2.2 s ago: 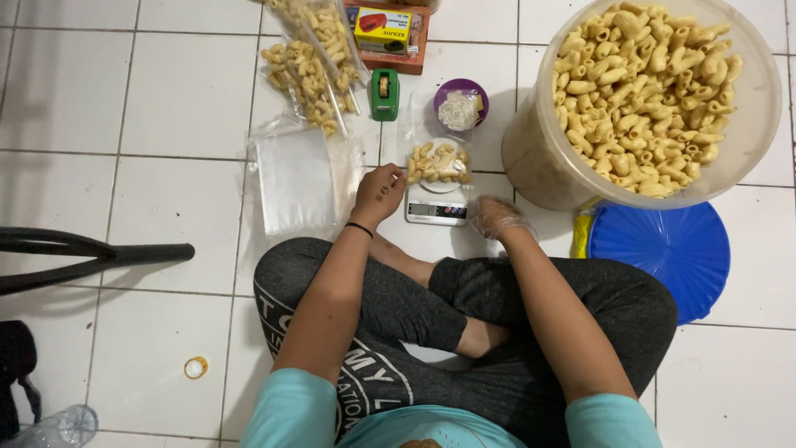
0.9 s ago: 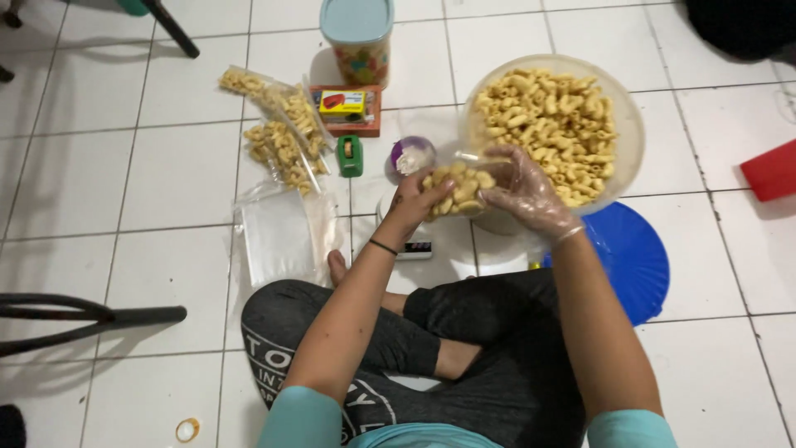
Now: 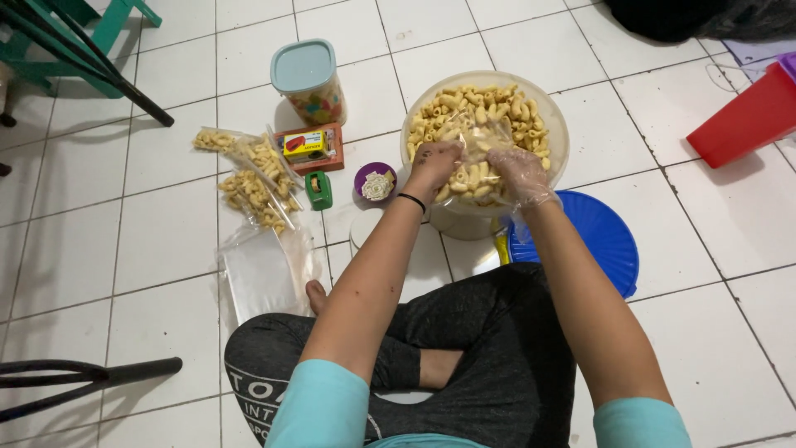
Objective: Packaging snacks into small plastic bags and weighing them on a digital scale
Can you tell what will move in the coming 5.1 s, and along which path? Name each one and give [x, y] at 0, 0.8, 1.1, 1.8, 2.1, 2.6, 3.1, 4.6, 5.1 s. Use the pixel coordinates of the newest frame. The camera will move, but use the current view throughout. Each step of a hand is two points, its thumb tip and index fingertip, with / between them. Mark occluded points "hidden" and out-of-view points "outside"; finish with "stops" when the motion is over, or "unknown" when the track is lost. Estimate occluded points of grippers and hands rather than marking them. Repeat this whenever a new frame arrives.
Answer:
small clear plastic bag of snacks: [475, 172] [451, 181] [393, 210] [371, 231] [371, 231] [371, 231] [371, 231] [494, 176] [496, 179]
left hand: [460, 147]/[464, 153] [439, 149]/[440, 147] [363, 170]/[374, 169] [341, 250]/[344, 248] [342, 252]/[346, 252] [344, 253]/[349, 254] [345, 252]/[350, 253] [510, 166]/[490, 156] [514, 134]/[498, 157]
right hand: [483, 160]/[487, 161] [464, 150]/[465, 139] [411, 190]/[408, 186] [403, 219]/[409, 218] [429, 263]/[430, 257] [416, 265]/[418, 262] [381, 215]/[398, 207] [498, 163]/[497, 175] [516, 152]/[512, 154]

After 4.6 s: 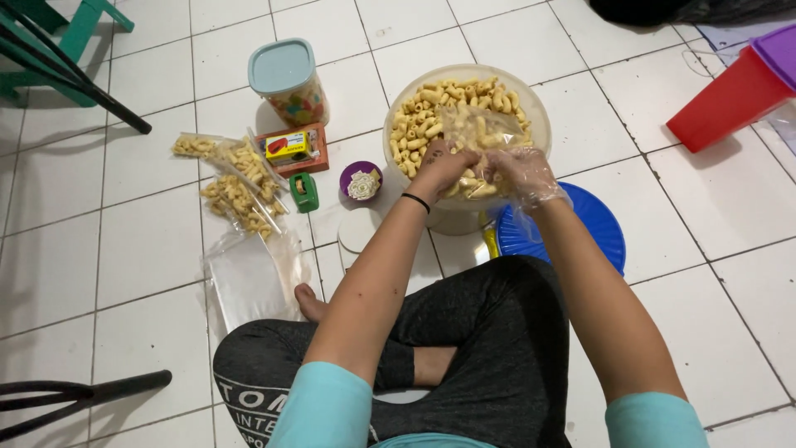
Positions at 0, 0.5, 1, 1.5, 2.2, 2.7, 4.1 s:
small clear plastic bag of snacks: [479, 172] [481, 175] [450, 161] [364, 236] [354, 241] [356, 238] [347, 234]
left hand: [494, 161]/[475, 152] [496, 129]/[482, 153] [426, 140]/[435, 136] [334, 206]/[348, 222] [322, 245]/[328, 245] [327, 251]/[331, 251] [331, 229]/[344, 233]
right hand: [481, 158]/[481, 171] [499, 147]/[495, 150] [476, 152]/[472, 142] [372, 194]/[371, 198] [390, 205]/[396, 191] [410, 252]/[413, 248] [358, 250]/[362, 253]

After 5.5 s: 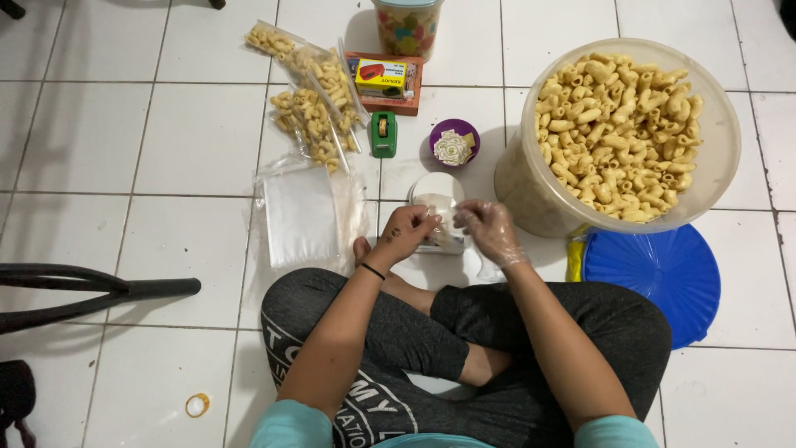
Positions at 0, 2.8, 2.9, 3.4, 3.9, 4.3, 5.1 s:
small clear plastic bag of snacks: [443, 224] [375, 182] [374, 182] [379, 186] [395, 192] [395, 196] [414, 181]
small white sachet: hidden hidden hidden [464, 152] [415, 188] [397, 194] hidden
left hand: [438, 217]/[426, 231] [339, 154]/[377, 167] [337, 154]/[375, 167] [343, 157]/[379, 170] [367, 161]/[396, 178] [375, 157]/[397, 177] [418, 182]/[418, 174]
right hand: [461, 214]/[457, 206] [480, 148]/[485, 149] [477, 135]/[482, 142] [466, 146]/[471, 139] [414, 179]/[416, 178] [401, 182]/[411, 189] [430, 157]/[425, 147]

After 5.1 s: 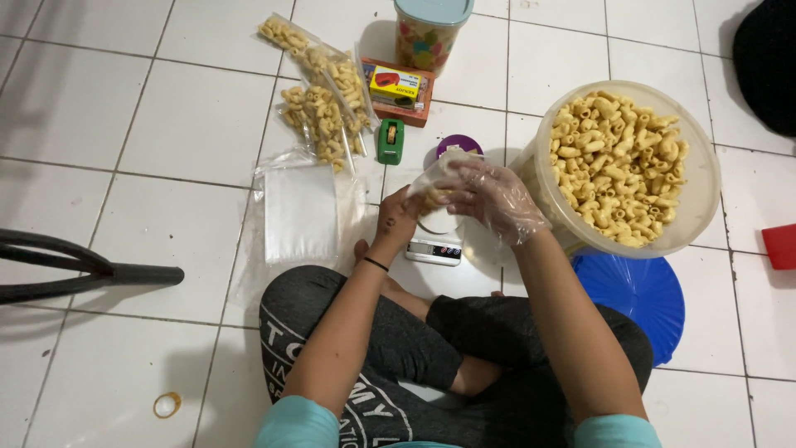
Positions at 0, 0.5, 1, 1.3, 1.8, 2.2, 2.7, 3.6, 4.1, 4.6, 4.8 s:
small clear plastic bag of snacks: [434, 194] [451, 234] [442, 240] [444, 242] [446, 235] [446, 243] [447, 244] [446, 233] stops
left hand: [434, 195]/[434, 188] [445, 206]/[451, 216] [425, 199]/[426, 203] [430, 205]/[431, 209] [430, 208]/[438, 206] [432, 211]/[441, 209] [429, 211]/[439, 206] [432, 213]/[430, 195] [424, 203]/[432, 203] [414, 211]/[426, 206] [420, 216]/[426, 209]
right hand: [460, 172]/[451, 162] [479, 209]/[477, 207] [468, 220]/[466, 225] [471, 218]/[466, 223] [473, 213]/[469, 211] [474, 218]/[470, 213] [486, 224]/[481, 213] [479, 223]/[487, 196] [485, 216]/[487, 211] [480, 222]/[476, 213] [486, 227]/[480, 216]

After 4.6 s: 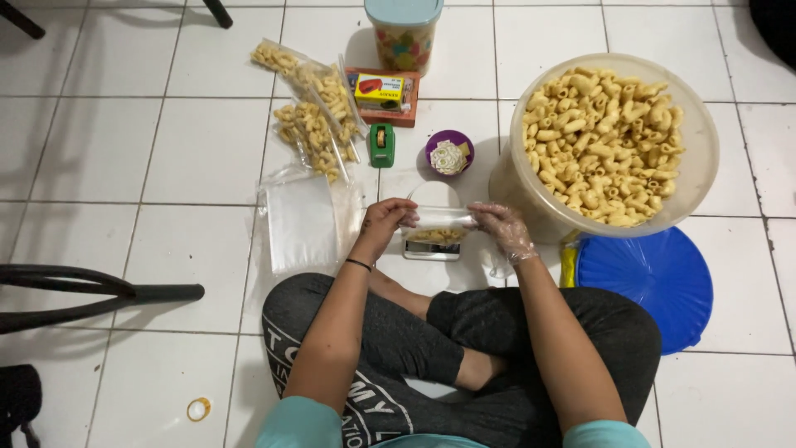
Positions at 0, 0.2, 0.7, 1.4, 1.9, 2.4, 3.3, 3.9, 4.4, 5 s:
left hand: [404, 210]/[415, 204] [409, 214]/[416, 207] [416, 219]/[415, 205] [414, 216]/[415, 207] [418, 212]/[421, 211] [415, 212]/[419, 203] [414, 214]/[418, 204] [418, 218]/[420, 214] [412, 215]/[420, 206] [421, 221]/[421, 215]

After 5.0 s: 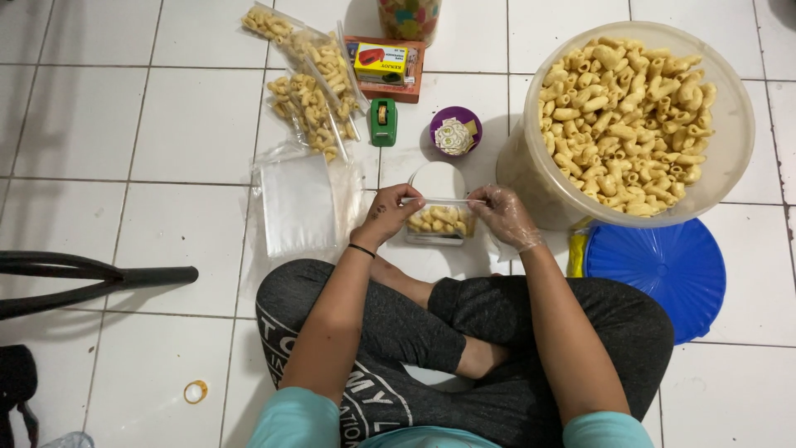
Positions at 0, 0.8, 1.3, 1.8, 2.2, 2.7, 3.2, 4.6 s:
small clear plastic bag of snacks: [439, 220] [435, 211] [434, 211] [435, 211] [434, 209] [435, 208] [440, 208] [438, 202]
left hand: [424, 202]/[424, 196] [381, 130]/[372, 134] [384, 124]/[383, 132] [383, 140]/[382, 141] [380, 144]/[382, 147] [387, 145]/[386, 144] [434, 192]/[439, 188] [445, 199]/[448, 199]
right hand: [469, 206]/[467, 198] [455, 205]/[453, 201] [452, 205]/[449, 202] [453, 204]/[450, 202] [453, 203]/[451, 201] [455, 202]/[450, 201] [451, 202]/[449, 196] [454, 197]/[445, 190]

